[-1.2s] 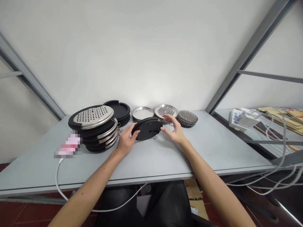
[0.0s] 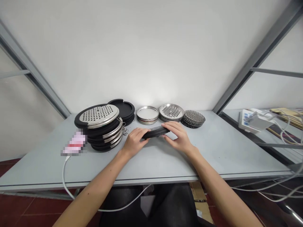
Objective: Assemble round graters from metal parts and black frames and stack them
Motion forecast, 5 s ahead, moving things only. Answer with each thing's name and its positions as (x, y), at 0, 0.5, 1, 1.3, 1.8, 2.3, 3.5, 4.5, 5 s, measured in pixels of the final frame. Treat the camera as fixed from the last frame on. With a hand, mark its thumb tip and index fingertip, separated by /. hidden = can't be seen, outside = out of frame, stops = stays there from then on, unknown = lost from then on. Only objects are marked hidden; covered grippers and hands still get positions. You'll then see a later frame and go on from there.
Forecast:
round grater with black frame: (155, 132) (161, 124) (119, 88) (79, 95) (96, 111) (97, 111) (96, 108) (92, 111) (94, 111)
left hand: (148, 137)/(151, 132) (148, 136)/(143, 121) (153, 145)/(154, 140) (152, 145)/(155, 140) (152, 144)/(155, 140) stops
right hand: (164, 136)/(161, 125) (170, 132)/(169, 124) (131, 92)/(127, 85) (104, 92)/(94, 92) (118, 112)/(105, 106) (108, 121)/(101, 114) (113, 111)/(103, 106) (109, 117)/(100, 112) (107, 118)/(101, 112)

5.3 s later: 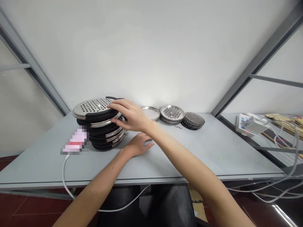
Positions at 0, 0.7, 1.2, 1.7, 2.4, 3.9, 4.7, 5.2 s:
shallow round metal tray: (150, 113) (150, 113) (150, 113) (152, 116) (153, 118) stops
left hand: (153, 143)/(154, 141) (153, 143)/(155, 141) (153, 143)/(155, 141) (153, 144)/(155, 141) (151, 140)/(153, 137) (150, 137)/(154, 132) stops
right hand: (115, 117)/(107, 108) (156, 127)/(154, 118) (158, 124)/(153, 119) (157, 123)/(154, 123) (156, 127)/(153, 127) stops

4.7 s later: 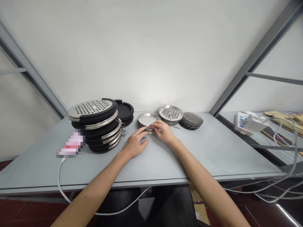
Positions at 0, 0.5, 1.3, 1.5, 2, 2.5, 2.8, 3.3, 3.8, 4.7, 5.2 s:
shallow round metal tray: (149, 120) (148, 120) (149, 120) (149, 119) (148, 119) (149, 119) (150, 119) (165, 113) (163, 120) (149, 137) (149, 137)
left hand: (147, 139)/(150, 134) (146, 139)/(149, 135) (146, 139)/(149, 136) (146, 140)/(149, 137) (146, 140)/(149, 140) (148, 142)/(150, 140) (148, 143)/(151, 140) (152, 146)/(153, 136) (150, 136)/(151, 128) (151, 145)/(149, 142) (147, 139)/(147, 143)
right hand: (154, 127)/(149, 127) (154, 126)/(149, 127) (153, 125)/(149, 126) (153, 125)/(149, 126) (153, 125)/(149, 126) (156, 121)/(152, 121) (158, 120)/(154, 120) (179, 111)/(176, 109) (176, 113)/(174, 111) (169, 118)/(167, 117) (181, 118)/(178, 116)

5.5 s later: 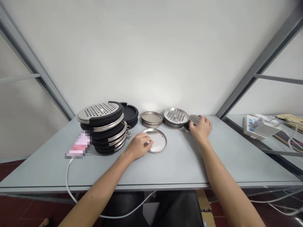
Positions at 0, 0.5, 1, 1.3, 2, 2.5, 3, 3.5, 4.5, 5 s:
perforated metal grating disc: (197, 120) (200, 121) (198, 120) (205, 117) (158, 137) (157, 139) (155, 139) stops
left hand: (152, 142)/(153, 144) (152, 141)/(152, 145) (152, 142)/(152, 146) (149, 140)/(153, 134) (144, 135)/(148, 129) (147, 139)/(148, 134) (147, 139)/(147, 132) (146, 139)/(147, 130) (146, 142)/(150, 134) (147, 141)/(150, 136)
right hand: (192, 121)/(199, 116) (192, 121)/(209, 116) (192, 121)/(208, 117) (197, 118)/(214, 115) (159, 149)/(158, 127) (160, 151)/(157, 129) stops

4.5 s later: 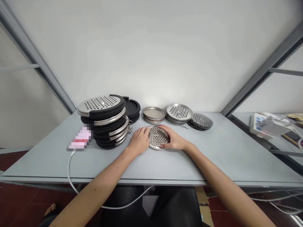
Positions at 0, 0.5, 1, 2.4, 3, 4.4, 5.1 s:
shallow round metal tray: (158, 137) (157, 137) (158, 137) (159, 137) (162, 140) (158, 144) (159, 142)
perforated metal grating disc: (158, 137) (158, 137) (158, 137) (159, 137) (162, 141) (158, 144) (159, 143)
left hand: (147, 137)/(152, 129) (148, 137)/(152, 131) (154, 140)/(152, 133) (158, 151)/(153, 130) (159, 147)/(155, 132) (159, 160)/(159, 132) (159, 160)/(159, 132)
right hand: (162, 147)/(157, 126) (161, 147)/(157, 126) (162, 146)/(157, 127) (163, 142)/(159, 128) (163, 132)/(161, 126) (164, 135)/(160, 134) (163, 132)/(160, 133)

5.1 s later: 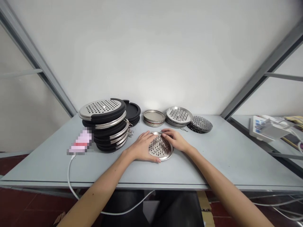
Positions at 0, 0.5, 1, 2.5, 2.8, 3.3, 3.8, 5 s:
right hand: (163, 135)/(160, 137) (165, 137)/(160, 137) (165, 138)/(159, 137) (161, 140)/(160, 135) (162, 143)/(159, 135) (161, 141)/(159, 136) (162, 137)/(160, 130) (166, 135)/(162, 130)

